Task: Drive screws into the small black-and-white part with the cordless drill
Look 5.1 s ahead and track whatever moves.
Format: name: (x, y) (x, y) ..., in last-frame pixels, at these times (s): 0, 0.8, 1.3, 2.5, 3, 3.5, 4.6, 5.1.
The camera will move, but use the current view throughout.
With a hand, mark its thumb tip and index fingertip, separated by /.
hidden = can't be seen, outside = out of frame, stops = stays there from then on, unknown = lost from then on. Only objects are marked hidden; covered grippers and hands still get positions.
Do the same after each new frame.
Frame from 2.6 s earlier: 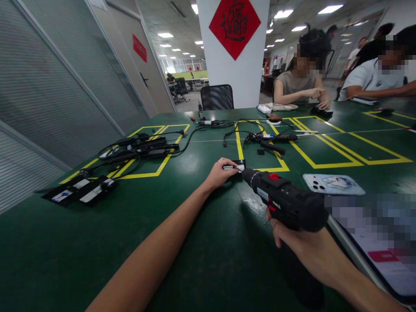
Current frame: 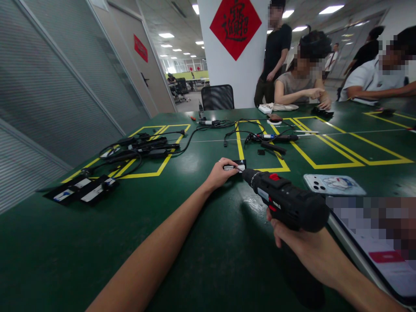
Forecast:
black and red cordless drill: (290, 205) (290, 205) (290, 206) (289, 206) (289, 205) (293, 201) (296, 214) (290, 211)

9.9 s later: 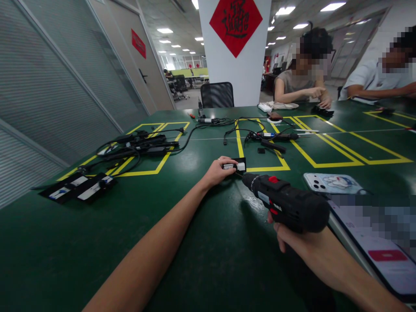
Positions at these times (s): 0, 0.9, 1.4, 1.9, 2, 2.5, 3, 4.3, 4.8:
right hand: (278, 227)/(271, 226) (278, 226)/(272, 226) (277, 223)/(282, 240) (277, 225)/(274, 232) (277, 225)/(273, 229) (276, 225)/(275, 233) (273, 223)/(280, 238) (275, 223)/(273, 231) (275, 222)/(272, 230)

